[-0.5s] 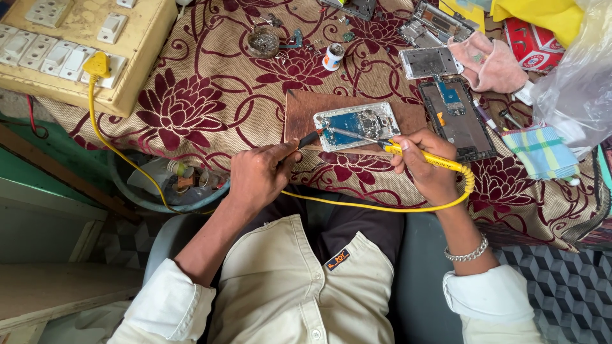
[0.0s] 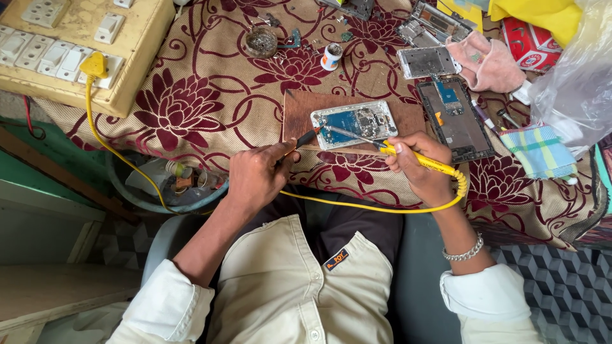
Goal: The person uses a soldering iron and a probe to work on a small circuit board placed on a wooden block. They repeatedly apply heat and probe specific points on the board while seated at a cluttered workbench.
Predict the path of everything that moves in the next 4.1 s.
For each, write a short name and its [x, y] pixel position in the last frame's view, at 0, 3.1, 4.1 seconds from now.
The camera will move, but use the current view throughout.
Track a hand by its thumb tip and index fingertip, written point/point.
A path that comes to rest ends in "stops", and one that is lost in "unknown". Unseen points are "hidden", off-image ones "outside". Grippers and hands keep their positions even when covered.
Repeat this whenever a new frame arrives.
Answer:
black and orange probe tool: [302, 140] [333, 260] [283, 137]
left hand: [297, 155]/[294, 142] [381, 284]/[384, 322] [283, 148]/[283, 131]

